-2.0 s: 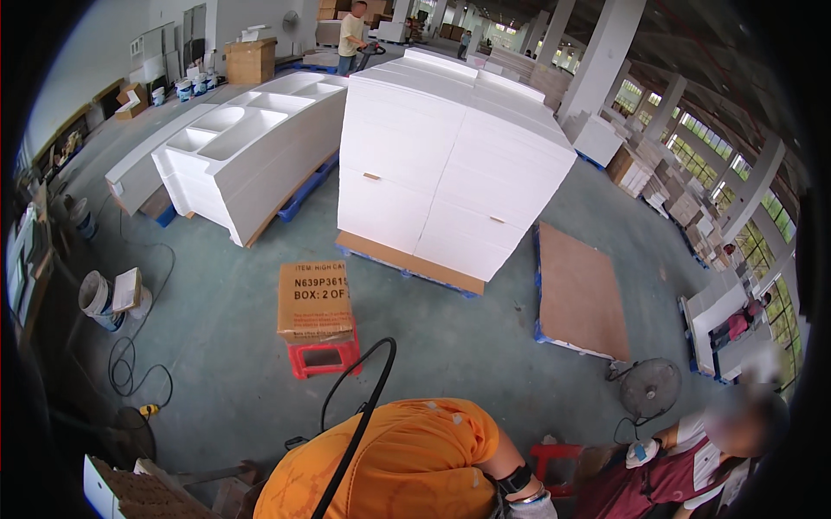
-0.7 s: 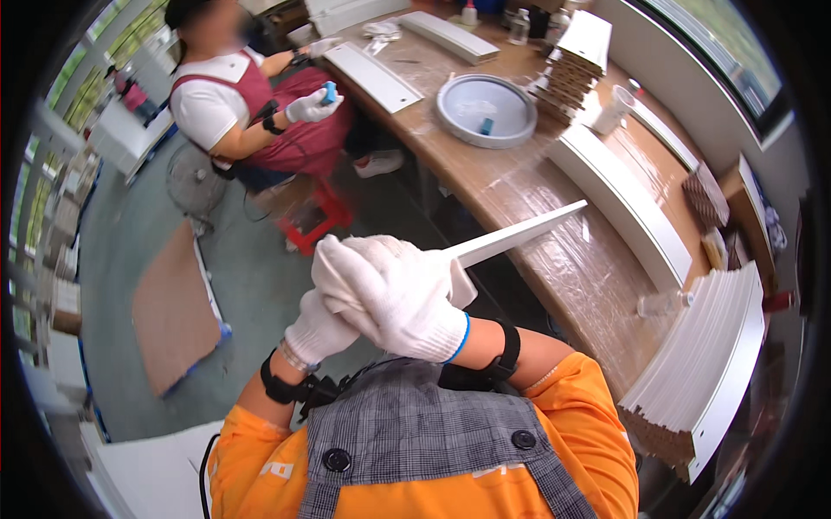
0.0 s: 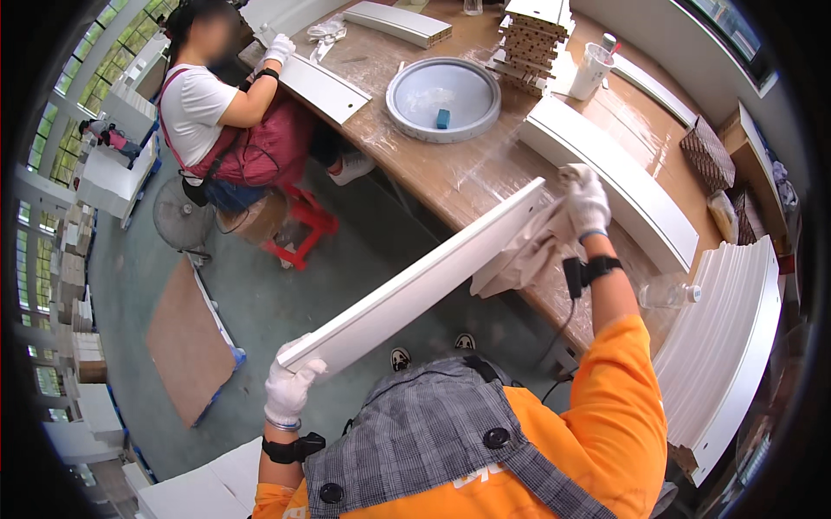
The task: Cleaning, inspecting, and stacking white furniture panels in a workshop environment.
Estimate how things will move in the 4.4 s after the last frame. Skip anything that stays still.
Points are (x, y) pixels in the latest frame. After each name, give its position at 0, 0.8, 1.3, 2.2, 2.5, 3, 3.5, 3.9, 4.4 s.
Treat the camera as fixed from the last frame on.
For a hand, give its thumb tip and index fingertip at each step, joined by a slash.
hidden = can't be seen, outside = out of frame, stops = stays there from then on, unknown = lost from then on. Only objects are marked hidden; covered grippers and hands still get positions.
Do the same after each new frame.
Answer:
white grooved furniture panel: (422, 285) (390, 274) (349, 273) (378, 249) (387, 243) (390, 234) stops
beige wiping cloth: (530, 253) (619, 270) stops
small blue block: (443, 118) (443, 118) (443, 118) (447, 115) (451, 118) (519, 157) stops
left hand: (317, 364)/(308, 342) (281, 295)/(306, 286) (255, 276)/(300, 263) (285, 258)/(302, 256) (287, 257)/(296, 249) (275, 250)/(282, 237) stops
right hand: (573, 176)/(575, 169) (507, 227)/(526, 202) (288, 394)/(289, 382) (442, 124)/(468, 121) (461, 141)/(461, 124) (528, 166)/(542, 154) (526, 175)/(528, 153) stops

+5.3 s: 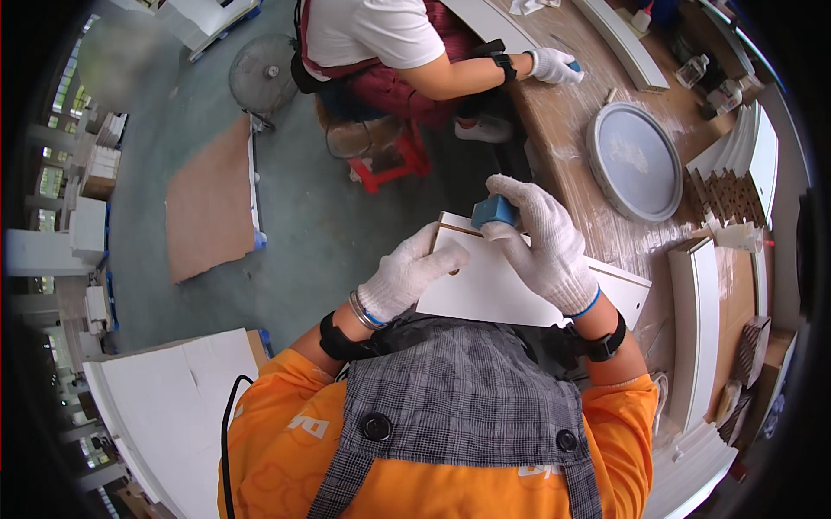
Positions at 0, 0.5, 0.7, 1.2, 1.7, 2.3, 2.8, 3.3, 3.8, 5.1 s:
small blue block: (492, 213) (491, 216) (484, 217) (496, 213) (466, 205) (478, 225) (468, 214) (504, 234) (481, 229) (565, 212)
left hand: (460, 252)/(468, 237) (470, 259)/(479, 242) (472, 262)/(480, 243) (473, 262)/(484, 241) (477, 264)/(481, 234) (477, 269)/(483, 243) (480, 270)/(484, 242) (476, 263)/(485, 241) (477, 260)/(485, 237) (466, 253)/(478, 233)
right hand: (490, 232)/(498, 183) (493, 233)/(495, 184) (492, 234)/(495, 183) (497, 230)/(506, 175) (474, 229)/(470, 166) (481, 242)/(486, 183) (481, 232)/(489, 175) (504, 248)/(518, 201) (485, 242)/(492, 193) (601, 217)/(564, 181)

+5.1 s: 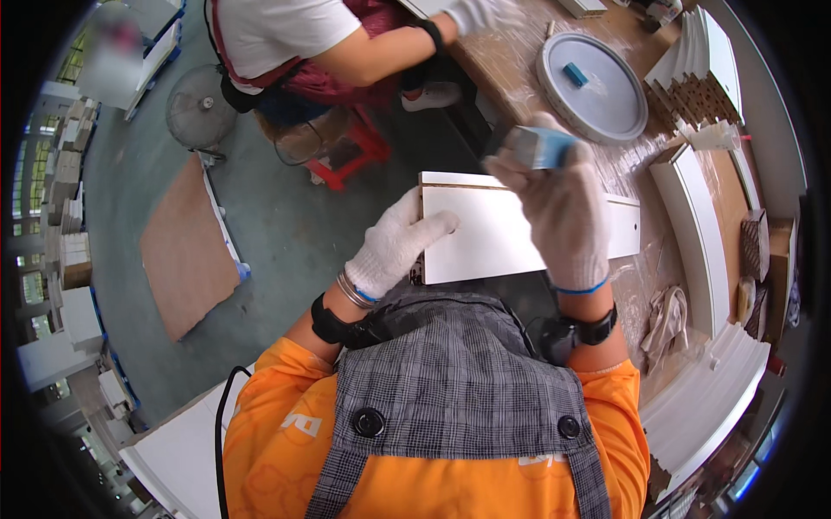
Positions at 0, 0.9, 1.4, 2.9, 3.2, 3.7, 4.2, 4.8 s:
white grooved furniture panel: (519, 231) (543, 221) (547, 216) (532, 254) (516, 238) (514, 235) (533, 246) (548, 218)
small blue block: (543, 148) (654, 267) (653, 242) (662, 283) (650, 265) (612, 230) (599, 233) (569, 254)
left hand: (450, 219)/(455, 196) (403, 219)/(407, 193) (402, 218)/(405, 190) (403, 221)/(421, 192) (412, 221)/(408, 165) (420, 216)/(419, 170) (426, 175)/(450, 191) (483, 201)/(495, 165)
right hand: (583, 143)/(532, 117) (664, 277)/(656, 256) (664, 254)/(648, 232) (669, 291)/(666, 279) (661, 274)/(649, 256) (629, 236)/(607, 218) (620, 232)/(583, 211) (569, 267)/(590, 211)

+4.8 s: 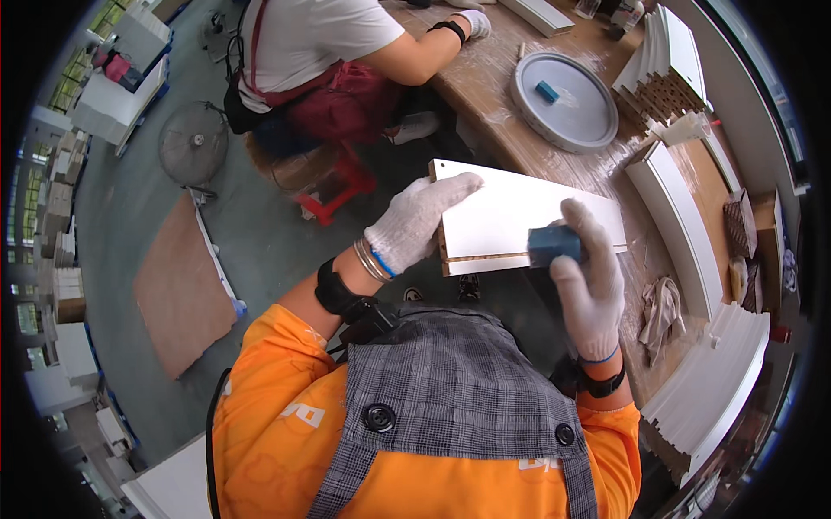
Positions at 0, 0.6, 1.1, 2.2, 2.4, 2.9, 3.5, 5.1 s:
white grooved furniture panel: (532, 219) (535, 217) (532, 217) (533, 218) (533, 218) (534, 218) (533, 216) (501, 234)
small blue block: (554, 245) (470, 283) (475, 284) (470, 282) (472, 282) (473, 286) (475, 280) (547, 215)
left hand: (473, 210)/(481, 179) (476, 214)/(477, 180) (482, 217)/(481, 178) (484, 200)/(486, 187) (482, 204)/(487, 184) (483, 214)/(487, 187) (483, 210)/(487, 186) (392, 222)/(399, 224)
right hand: (555, 257)/(568, 205) (475, 314)/(468, 258) (481, 313)/(469, 260) (487, 308)/(472, 263) (484, 310)/(470, 265) (486, 311)/(471, 266) (485, 308)/(471, 259) (552, 217)/(540, 202)

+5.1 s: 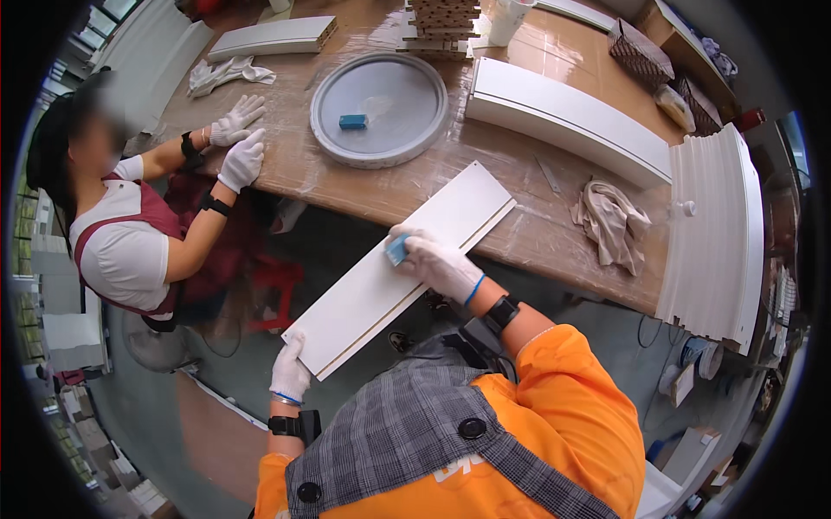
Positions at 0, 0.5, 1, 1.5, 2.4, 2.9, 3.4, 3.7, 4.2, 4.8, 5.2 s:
white grooved furniture panel: (396, 270) (413, 265) (399, 286) (400, 280) (415, 292) (594, 301) (785, 310) (789, 308) (782, 314) (763, 274) (758, 269)
small blue block: (397, 249) (526, 157) (413, 127) (407, 129) stops
left hand: (297, 335)/(307, 327) (322, 337)/(325, 332) (327, 340)/(331, 335) (328, 336)/(335, 330) (317, 363)/(313, 355) (378, 385)/(397, 397) (672, 343)/(699, 303) (767, 340)/(765, 309) (774, 319)/(767, 308) (747, 253)/(741, 208) (730, 253)/(714, 213)
right hand: (408, 242)/(393, 232) (540, 155)/(529, 146) (416, 151)/(412, 123) (406, 164)/(402, 131) (436, 267)/(432, 264) (583, 320)/(574, 303) (787, 345)/(791, 322) (793, 339)/(792, 321) (750, 409)/(752, 378) (750, 349)/(750, 335) (742, 358)/(733, 358)

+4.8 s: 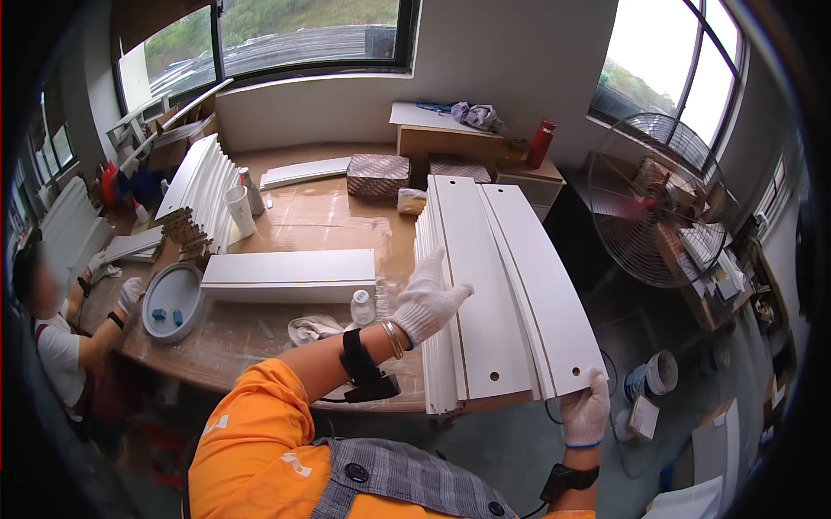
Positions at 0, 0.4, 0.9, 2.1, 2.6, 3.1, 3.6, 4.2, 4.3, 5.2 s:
white grooved furniture panel: (545, 283) (535, 285) (531, 284) (439, 260) stops
left hand: (465, 288)/(435, 251) (464, 302)/(430, 278) (469, 295)/(436, 272) (234, 344)/(220, 288) (146, 441)/(108, 391) (141, 445)/(104, 405) (142, 433)/(106, 395) (146, 435)/(107, 395) (146, 434)/(107, 395) (140, 445)/(98, 405)
right hand: (595, 370)/(587, 356) (595, 387)/(578, 396) (584, 366)/(578, 350) (462, 367)/(453, 325) (188, 400)/(177, 325) (183, 386)/(168, 319) (188, 374)/(175, 310) (192, 372)/(176, 309) (192, 372)/(176, 309) (187, 365)/(171, 298)

